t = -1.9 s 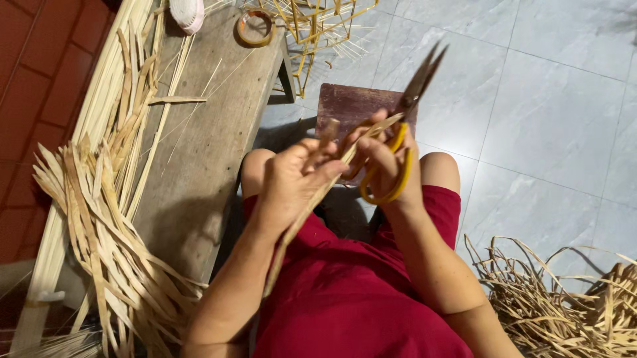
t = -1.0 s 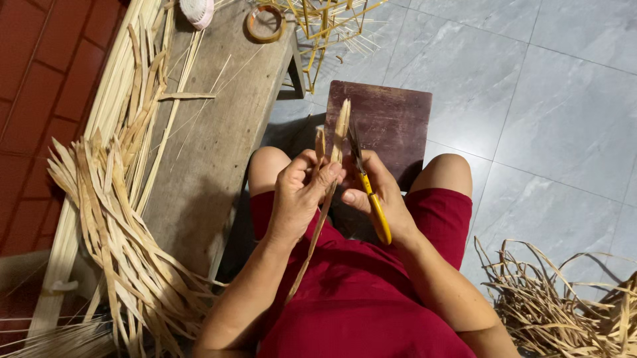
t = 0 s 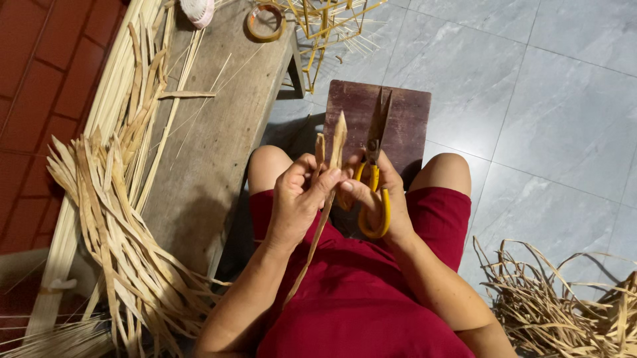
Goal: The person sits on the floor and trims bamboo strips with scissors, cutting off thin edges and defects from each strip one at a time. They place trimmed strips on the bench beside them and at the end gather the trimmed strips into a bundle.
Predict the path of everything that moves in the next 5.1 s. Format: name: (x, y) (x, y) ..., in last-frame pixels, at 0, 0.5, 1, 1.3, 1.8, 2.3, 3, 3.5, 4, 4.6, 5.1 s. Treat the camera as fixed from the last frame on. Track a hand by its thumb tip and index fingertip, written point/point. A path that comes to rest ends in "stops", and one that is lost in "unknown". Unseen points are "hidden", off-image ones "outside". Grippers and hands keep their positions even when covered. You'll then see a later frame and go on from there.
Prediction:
yellow-handled scissors: (372, 162) (379, 167) (518, 165) (401, 164) (421, 143) (353, 183) (352, 176) (344, 167) (318, 168) (316, 161) (314, 162)
single bamboo strip: (329, 197) (324, 183) (314, 198) (305, 219) (325, 227) (332, 214) (333, 214) (203, 247) hidden hidden hidden
loose bundle of trimmed strips: (114, 229) (114, 229) (114, 229) (114, 229) (114, 229) (114, 229) (114, 229) (114, 229) (112, 222) (113, 225) (131, 227)
left hand: (335, 173)/(331, 178) (338, 176)/(328, 169) (187, 184)/(189, 176) (267, 167)/(268, 157) (343, 176)/(347, 178) (332, 159)/(334, 160) (333, 161)/(334, 166) (162, 177)/(175, 181) (85, 183)/(50, 192) (95, 206)/(75, 207) (125, 207)/(73, 218)
right hand: (347, 182)/(355, 162) (349, 161)/(368, 137) (441, 133)/(459, 118) (383, 150)/(397, 130) (385, 152)/(396, 136) (334, 201)/(340, 168) (344, 190)/(343, 178) (367, 157)/(374, 141) (362, 161)/(376, 137) (367, 164)/(375, 143) (366, 164)/(374, 144)

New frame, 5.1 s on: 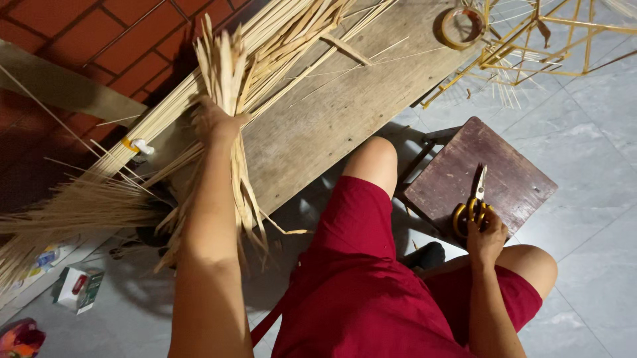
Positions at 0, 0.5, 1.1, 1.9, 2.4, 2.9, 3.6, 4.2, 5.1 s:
yellow-handled scissors: (477, 202) (490, 214) stops
loose bundle of trimmed strips: (227, 134) (187, 145) (332, 200) (341, 200) (231, 128) (221, 120) (244, 140) (392, 162) (405, 186)
tied bundle of trimmed strips: (287, 45) (287, 45) (287, 45) (287, 45) (287, 45) (287, 45) (383, 135) (447, 177) (471, 182)
left hand: (243, 117)/(196, 99) (200, 125)/(167, 93) (356, 211)/(366, 174) (371, 199)/(362, 177) (234, 83)/(219, 77) (222, 87)/(200, 67) (297, 161)/(288, 146) (437, 180)/(442, 151) (444, 214)/(464, 188)
right hand: (469, 215)/(490, 202) (480, 212)/(493, 202) (501, 165)/(492, 135) (484, 161)/(453, 144) (469, 194)/(455, 189) (458, 190)/(454, 179) (370, 165)/(371, 135) (437, 203)/(468, 155) (467, 205)/(455, 173)

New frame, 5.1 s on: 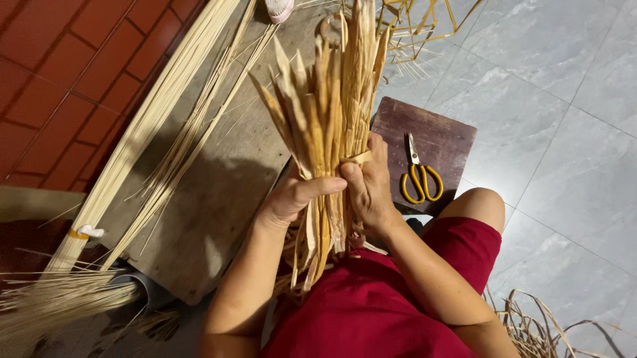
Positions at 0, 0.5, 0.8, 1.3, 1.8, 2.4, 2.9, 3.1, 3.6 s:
loose bundle of trimmed strips: (317, 174) (327, 174) (319, 165) (334, 169) (317, 163) (310, 164) (331, 162) (318, 156) (322, 158)
tied bundle of trimmed strips: (356, 149) (369, 137) (365, 137) (370, 144) (357, 139) (350, 140) (364, 144) (359, 134) (352, 137)
left hand: (336, 183)/(346, 156) (354, 187)/(357, 146) (346, 174)/(348, 144) (364, 186)/(356, 142) (338, 172)/(345, 160) (328, 172)/(346, 164) (360, 176)/(356, 129) (344, 165)/(347, 146) (342, 163)/(347, 145)
right hand: (346, 168)/(341, 147) (368, 143)/(382, 142) (373, 149)/(385, 140) (356, 159)/(369, 132) (373, 152)/(390, 121) (373, 149)/(377, 142) (370, 163)/(374, 144) (383, 148)/(385, 138) (364, 168)/(362, 161)

